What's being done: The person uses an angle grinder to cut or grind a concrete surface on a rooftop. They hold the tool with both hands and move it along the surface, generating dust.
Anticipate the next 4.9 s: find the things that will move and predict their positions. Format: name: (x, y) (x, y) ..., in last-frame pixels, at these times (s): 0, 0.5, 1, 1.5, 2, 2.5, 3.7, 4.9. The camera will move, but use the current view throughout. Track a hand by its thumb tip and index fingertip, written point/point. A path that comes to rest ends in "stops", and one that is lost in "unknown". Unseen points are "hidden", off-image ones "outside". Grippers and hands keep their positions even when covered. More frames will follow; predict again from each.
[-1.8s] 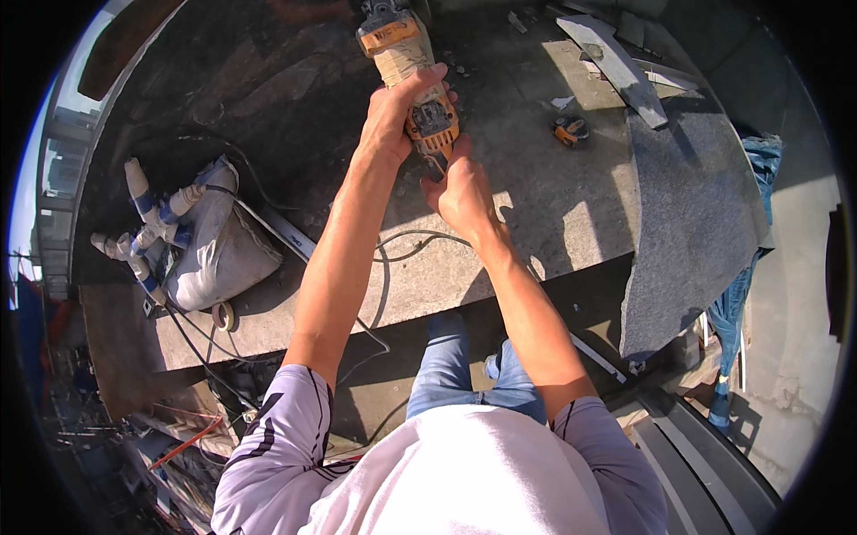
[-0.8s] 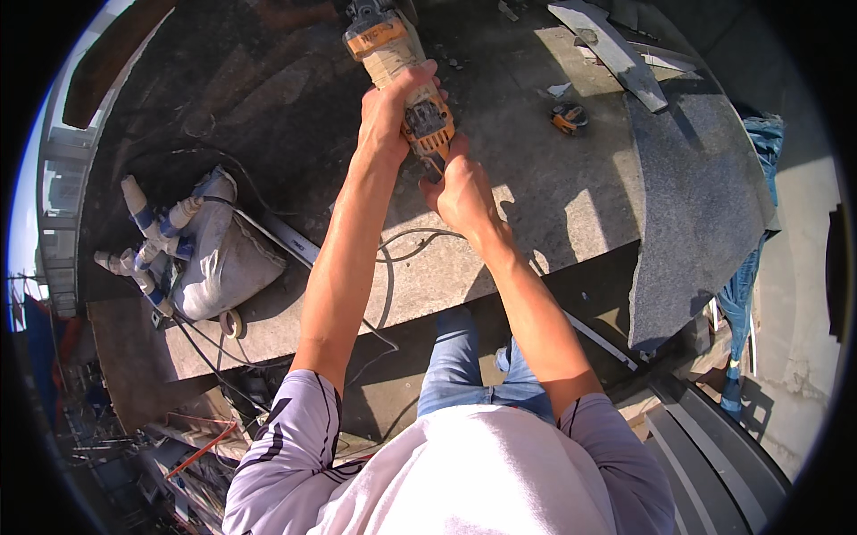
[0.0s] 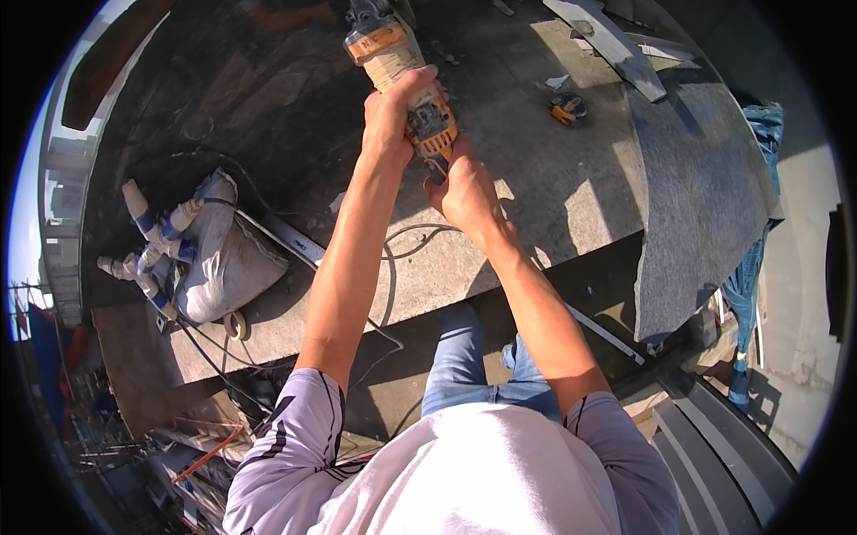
left hand: (429, 73)/(429, 76) (430, 71)/(428, 76) (427, 71)/(429, 78) (429, 75)/(428, 79) (433, 79)/(431, 84) (432, 77)/(431, 82) (432, 82)/(430, 84) (437, 88)/(436, 91)

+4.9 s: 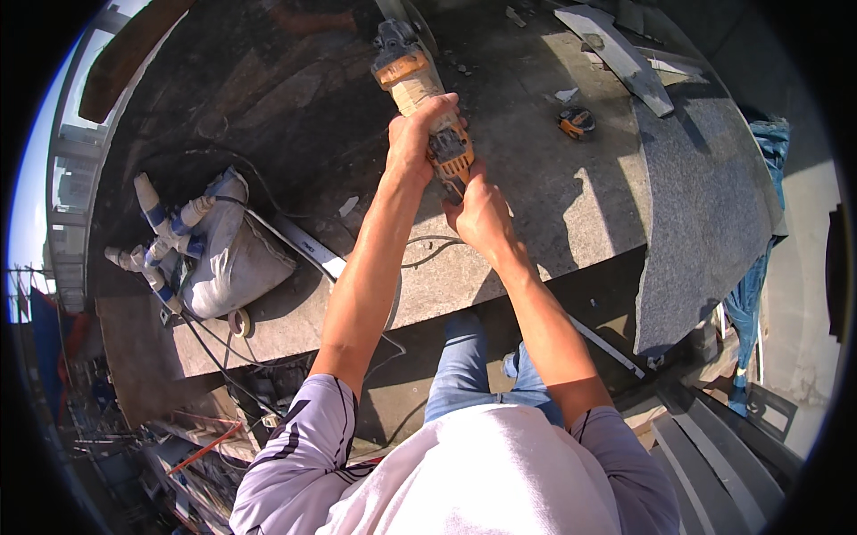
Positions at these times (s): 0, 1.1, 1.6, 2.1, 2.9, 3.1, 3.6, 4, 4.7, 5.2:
left hand: (451, 99)/(449, 102) (459, 115)/(454, 114) (458, 112)/(455, 114) (454, 108)/(453, 112) (457, 117)/(455, 119) (458, 121)/(457, 123) (458, 113)/(455, 116) (459, 118)/(457, 121) (457, 111)/(456, 118) (461, 122)/(459, 126)

